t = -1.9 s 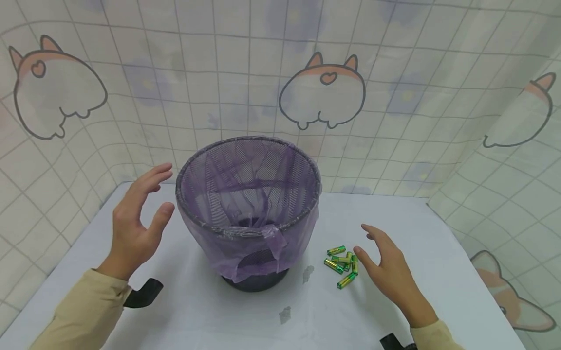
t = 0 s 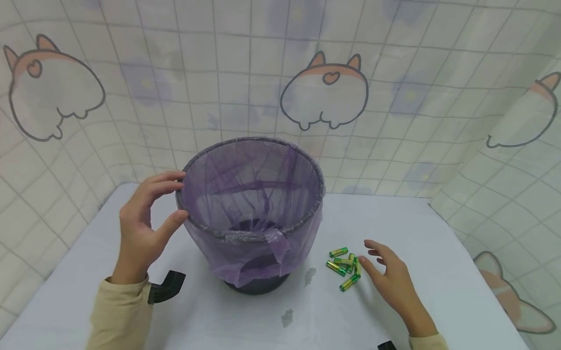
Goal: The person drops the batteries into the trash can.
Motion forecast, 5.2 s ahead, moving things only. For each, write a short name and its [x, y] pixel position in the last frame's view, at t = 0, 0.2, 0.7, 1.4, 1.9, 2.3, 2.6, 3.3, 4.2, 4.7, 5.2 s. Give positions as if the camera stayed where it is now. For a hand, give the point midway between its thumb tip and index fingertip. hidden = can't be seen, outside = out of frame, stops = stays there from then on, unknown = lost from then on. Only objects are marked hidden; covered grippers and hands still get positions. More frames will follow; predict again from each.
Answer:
green and gold battery: [343, 262] [343, 262] [343, 262] [343, 262] [343, 262] [345, 261] [345, 261] [347, 258] [353, 251] [355, 239] [361, 225]
right hand: [357, 245] [358, 247] [357, 251] [347, 256] [344, 258] [343, 258] [342, 260] [345, 256] [351, 249] [355, 238] [361, 225]

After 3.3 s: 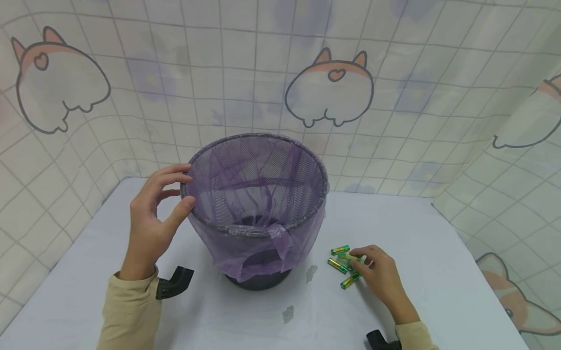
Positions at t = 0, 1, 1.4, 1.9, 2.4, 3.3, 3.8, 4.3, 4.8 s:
green and gold battery: [349, 257] [355, 249] [358, 237] [364, 223] [364, 217] [362, 219] [364, 219] [358, 218] [358, 211]
right hand: [347, 254] [353, 247] [357, 236] [364, 224] [364, 217] [362, 220] [364, 221] [360, 222] [360, 215]

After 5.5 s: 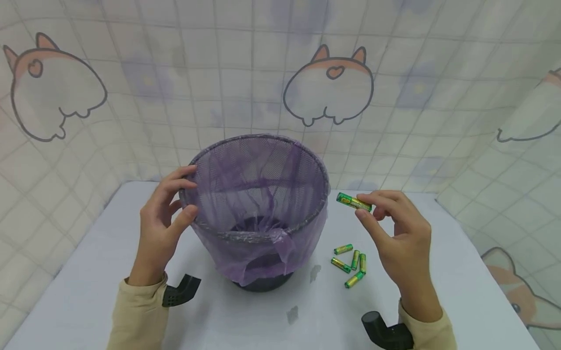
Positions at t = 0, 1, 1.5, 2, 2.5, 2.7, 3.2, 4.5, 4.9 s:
green and gold battery: [354, 202] [339, 193] [330, 193] [321, 192] [312, 187] [310, 187] [304, 185] [307, 213] hidden
right hand: [356, 205] [342, 197] [333, 196] [325, 194] [315, 190] [312, 189] [308, 187] [308, 184] [312, 184]

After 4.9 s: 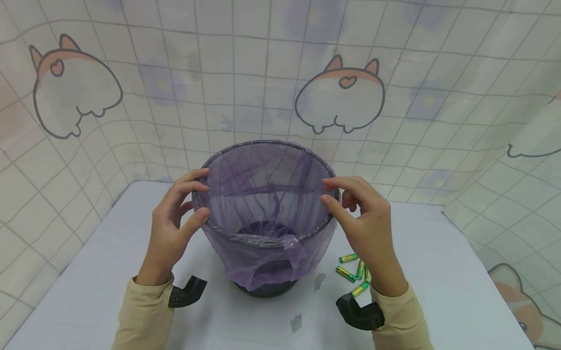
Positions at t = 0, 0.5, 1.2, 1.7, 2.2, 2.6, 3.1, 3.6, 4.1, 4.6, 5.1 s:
right hand: [323, 191] [332, 194] [342, 198] [345, 202] [349, 206] [352, 207] [355, 211] [357, 215] [361, 220] [365, 227] [369, 233]

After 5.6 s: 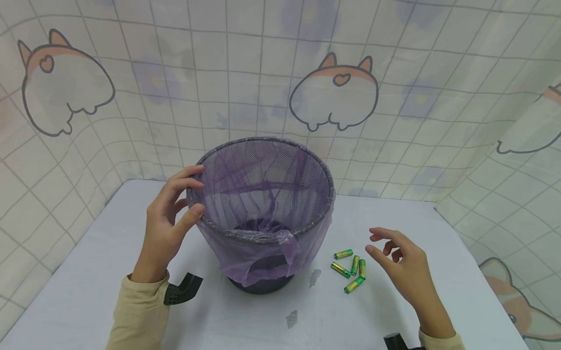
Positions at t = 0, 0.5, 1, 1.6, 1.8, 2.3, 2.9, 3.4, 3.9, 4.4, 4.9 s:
right hand: [365, 236] [367, 245] [366, 254] [364, 258] [364, 258] [362, 261] [360, 261] [358, 263] [356, 264] stops

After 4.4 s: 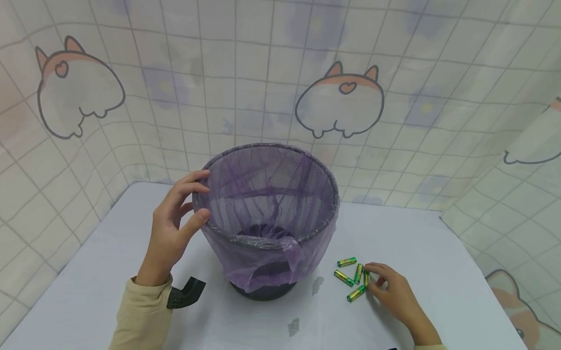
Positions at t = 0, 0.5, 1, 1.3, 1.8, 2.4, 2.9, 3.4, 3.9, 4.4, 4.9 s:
green and gold battery: [366, 278] [367, 279] [369, 277] [369, 276] [370, 269] [372, 262] [373, 257] [377, 249] [372, 237] [367, 225] [358, 214]
right hand: [362, 273] [361, 275] [364, 273] [364, 270] [364, 264] [366, 259] [368, 254] [370, 245] [366, 235] [362, 225] [355, 214]

